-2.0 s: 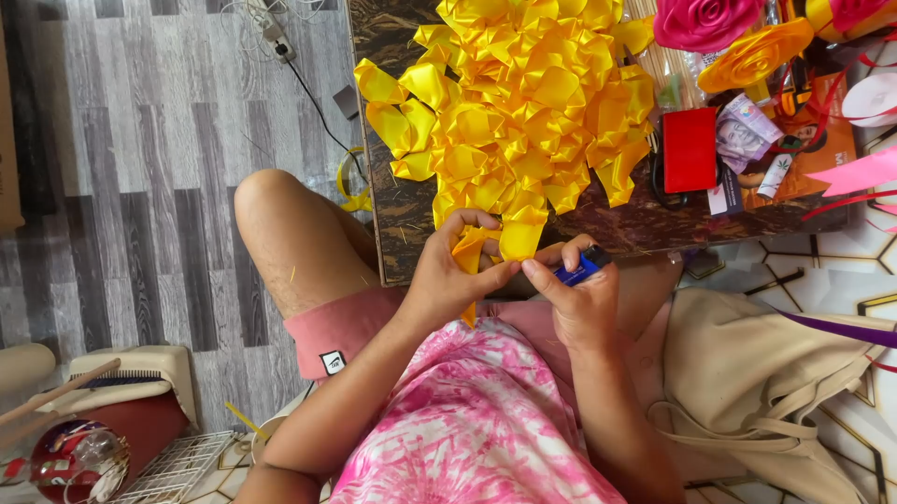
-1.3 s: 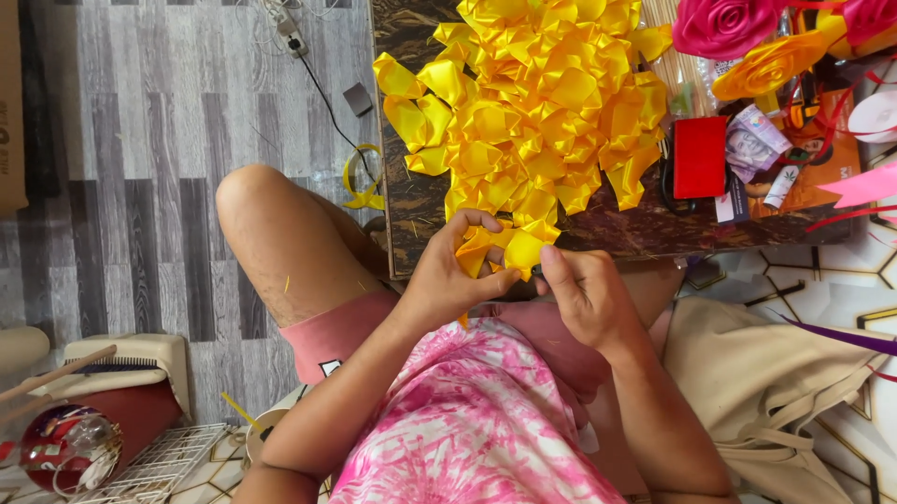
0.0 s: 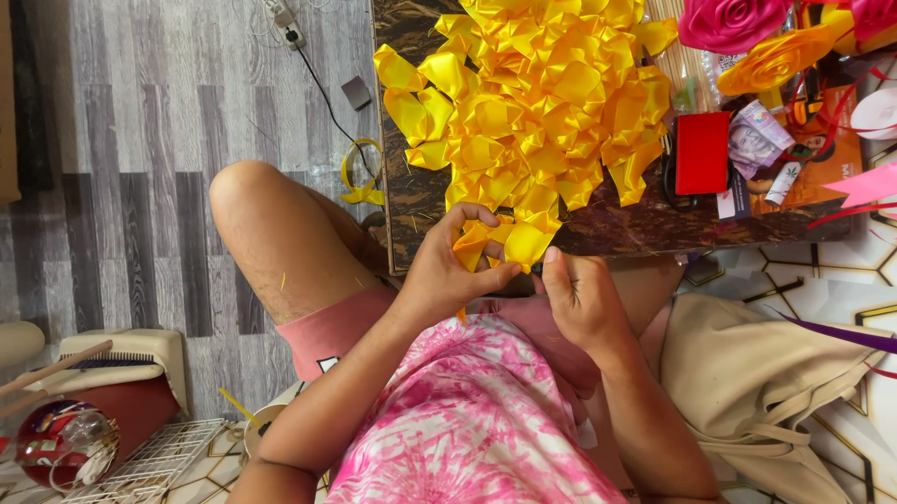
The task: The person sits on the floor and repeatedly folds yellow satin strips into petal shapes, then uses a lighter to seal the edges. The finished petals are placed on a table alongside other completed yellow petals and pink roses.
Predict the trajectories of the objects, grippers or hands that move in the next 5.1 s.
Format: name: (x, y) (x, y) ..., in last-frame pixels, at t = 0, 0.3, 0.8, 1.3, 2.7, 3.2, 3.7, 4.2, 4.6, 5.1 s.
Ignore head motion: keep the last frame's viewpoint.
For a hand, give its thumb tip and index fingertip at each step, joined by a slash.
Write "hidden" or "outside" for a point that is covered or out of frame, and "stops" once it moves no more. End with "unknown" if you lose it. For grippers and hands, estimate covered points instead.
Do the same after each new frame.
blue lighter: hidden (584, 268) (587, 269) (594, 234) (576, 265) (581, 259) (582, 264) (566, 320) (566, 326) (540, 292)
bunch of yellow satin strips: (471, 248) (468, 248) (471, 249) (474, 261) (473, 276) (476, 273) (473, 271) (472, 275) (470, 268) (454, 242)
yellow satin petal: (527, 242) (523, 239) (527, 240) (527, 238) (539, 205) stops
yellow satin petal: hidden hidden hidden hidden (508, 308) (509, 308) (503, 307) (503, 308) (501, 312) (505, 270)
left hand: (515, 270)/(498, 222) (512, 266)/(495, 218) (518, 269)/(498, 219) (518, 275)/(505, 236) (517, 265)/(505, 254) (521, 287)/(511, 260) (516, 284)/(509, 256) (516, 285)/(508, 259) (516, 280)/(503, 252) (500, 240)/(475, 217)
right hand: (556, 247)/(543, 298) (561, 256)/(551, 291) (528, 259)/(569, 281) (541, 234)/(583, 244) (525, 261)/(557, 276) (533, 259)/(564, 269) (524, 265)/(565, 278) (534, 294)/(539, 300) (535, 298)/(544, 306) (558, 262)/(519, 292)

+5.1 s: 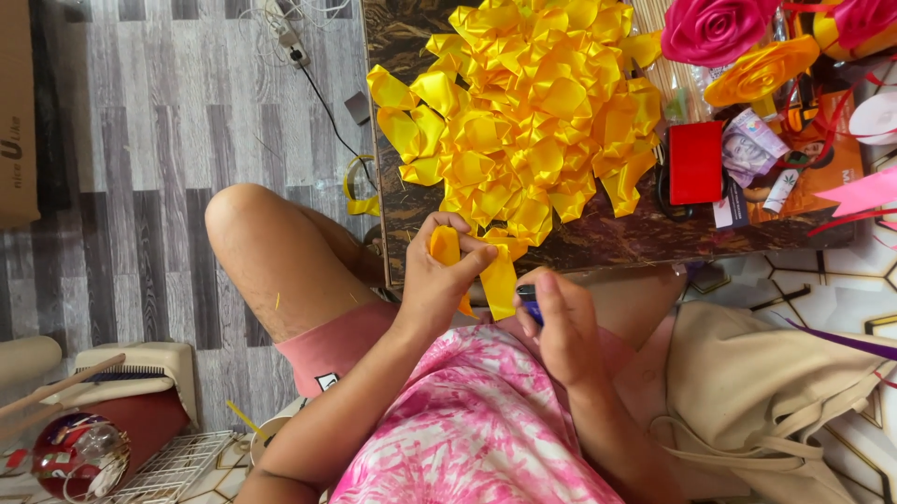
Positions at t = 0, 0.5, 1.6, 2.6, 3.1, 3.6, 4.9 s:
blue lighter: (531, 304) (515, 286) (529, 283) (570, 282) (580, 318) (550, 332) (577, 308)
yellow satin petal: (498, 281) (495, 272) (501, 280) (503, 282) (497, 258) (492, 258) (496, 247)
left hand: (492, 252)/(468, 229) (492, 259)/(474, 237) (499, 261)/(477, 240) (497, 249)/(475, 230) (502, 257)/(493, 249) (495, 255)/(492, 245) (505, 270)/(489, 251)
right hand: (548, 274)/(511, 304) (525, 262)/(501, 300) (546, 269)/(518, 304) (505, 277)/(550, 295) (524, 284)/(558, 322) (502, 290)/(539, 323) (522, 278)/(559, 315)

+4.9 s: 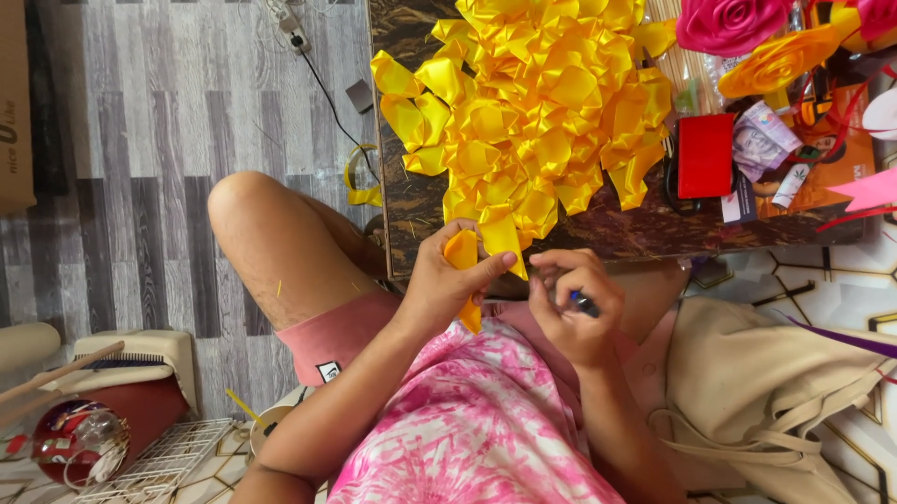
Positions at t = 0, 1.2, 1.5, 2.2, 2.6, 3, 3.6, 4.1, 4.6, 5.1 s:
blue lighter: (583, 304) (586, 279) (583, 278) (564, 280) (532, 295) (535, 300) (531, 301) (536, 296) (573, 287) (579, 275)
yellow satin petal: (502, 241) (520, 257) (530, 260) (513, 248) (511, 286) (516, 287) (516, 279) (519, 269) (517, 254) (520, 256)
left hand: (510, 264)/(494, 244) (521, 284)/(513, 234) (518, 302)/(515, 237) (502, 280)/(490, 221) (507, 317)/(510, 243) (509, 319)/(515, 248) (509, 310)/(511, 242) (508, 299)/(507, 231) (508, 288)/(496, 226) (503, 294)/(496, 242)
right hand: (528, 272)/(564, 311) (521, 287)/(565, 294) (519, 293)/(567, 286) (569, 281)/(530, 265) (550, 281)/(546, 321) (545, 273)/(560, 321) (546, 275)/(551, 322) (547, 275)/(542, 319) (513, 285)/(558, 300) (540, 270)/(568, 282)

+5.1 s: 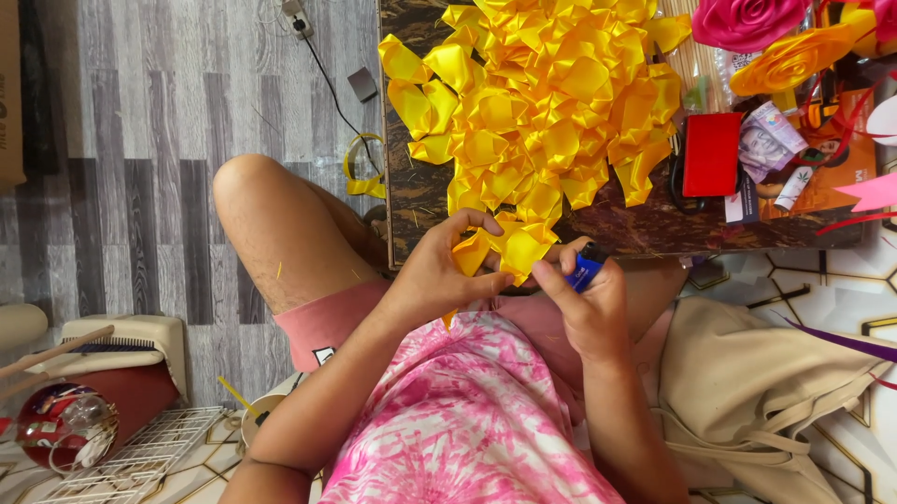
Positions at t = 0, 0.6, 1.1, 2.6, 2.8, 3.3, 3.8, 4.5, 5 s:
blue lighter: (583, 270) (570, 268) (629, 276) (606, 279) (609, 277) (606, 348) (588, 382) (589, 369) (597, 353)
bunch of yellow satin strips: (469, 255) (479, 289) (480, 302) (491, 264) (490, 264) (488, 271) (491, 271) (496, 267) (497, 260)
yellow satin petal: (524, 249) (539, 206) stops
yellow satin petal: hidden hidden (540, 267) (518, 323) (522, 322) (512, 332) (510, 334) (524, 331) (550, 324)
left hand: (506, 287)/(501, 235) (504, 250)/(511, 253) (513, 253)/(523, 255) (538, 294)/(528, 262) (538, 289)/(529, 262) (542, 297)/(532, 264) (543, 304)/(533, 267) (553, 295)/(536, 263) (547, 282)/(529, 256)
right hand: (544, 264)/(571, 277) (509, 266)/(546, 278) (579, 261)/(612, 287) (544, 276)/(586, 292) (547, 274)/(588, 291) (549, 296)/(583, 333) (564, 329)/(582, 346) (562, 310)/(583, 332) (570, 285)/(585, 323)

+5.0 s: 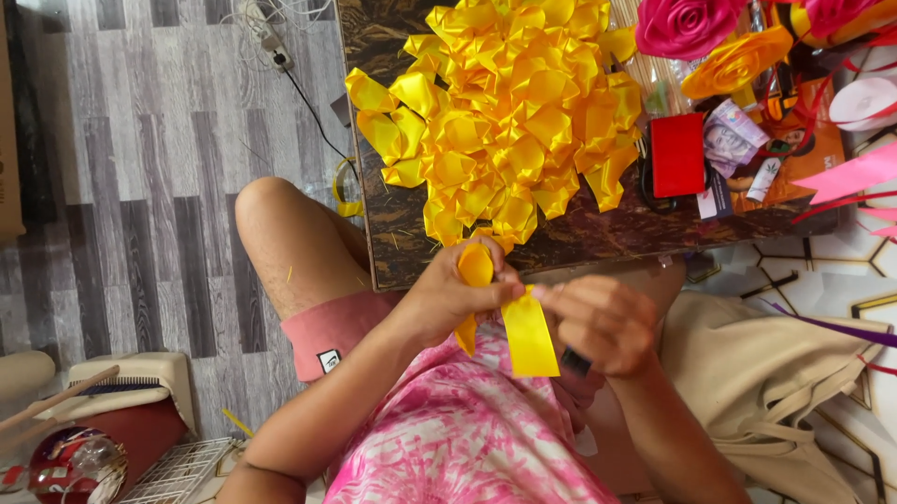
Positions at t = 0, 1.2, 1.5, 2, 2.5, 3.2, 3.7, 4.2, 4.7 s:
blue lighter: (575, 361) (531, 285) (530, 287) (567, 294) (581, 291) (585, 331) (584, 291) (580, 288) (579, 343)
bunch of yellow satin strips: (474, 276) (458, 264) (458, 264) (455, 266) (458, 266) (462, 266) (471, 282) (470, 270) (465, 267)
yellow satin petal: (528, 335) (512, 294) (510, 295) (511, 295) (520, 308) (511, 257) (512, 249) (515, 242) (507, 251)
left hand: (523, 293)/(504, 269) (511, 275)/(487, 254) (511, 277)/(489, 255) (508, 277)/(486, 255) (511, 275)/(490, 255) (507, 262)/(500, 254) (511, 260)/(513, 251) (523, 280)/(502, 243) (510, 273)/(495, 246)
right hand: (542, 296)/(561, 332) (550, 270)/(523, 311) (550, 273)/(522, 313) (540, 284)/(542, 305) (518, 284)/(560, 307) (542, 303)/(573, 340) (537, 276)/(570, 300) (532, 277)/(563, 300) (531, 292)/(562, 330)

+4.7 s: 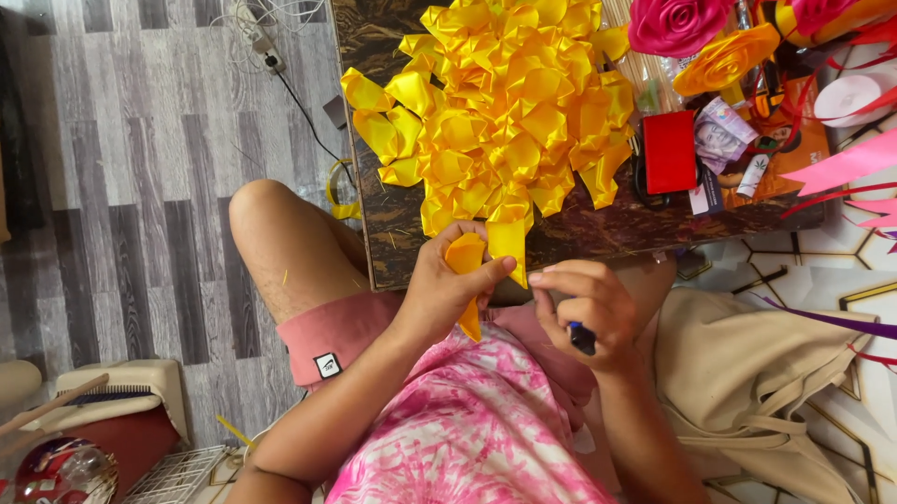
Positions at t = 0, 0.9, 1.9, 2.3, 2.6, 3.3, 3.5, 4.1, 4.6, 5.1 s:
blue lighter: (580, 337) (594, 286) (575, 293) (551, 296) (534, 299) (536, 299) (548, 298) (584, 287) (601, 224) (540, 257)
yellow satin petal: (507, 248) (517, 250) (520, 254) (519, 275) (527, 274) (529, 275) (528, 275) (529, 264) (538, 218) hidden
left hand: (511, 270)/(495, 243) (515, 277)/(494, 229) (503, 281)/(488, 224) (510, 312)/(508, 243) (507, 310)/(507, 242) (509, 305)/(505, 236) (509, 302)/(506, 236) (510, 299)/(503, 238) (505, 286)/(501, 254) (484, 237)/(483, 234)
right hand: (532, 288)/(563, 325) (529, 273)/(571, 295) (595, 258)/(551, 295) (537, 271)/(559, 318) (546, 272)/(560, 321) (554, 275)/(565, 326) (558, 273)/(549, 322) (528, 284)/(571, 301) (541, 224)/(580, 233) (480, 260)/(520, 270)

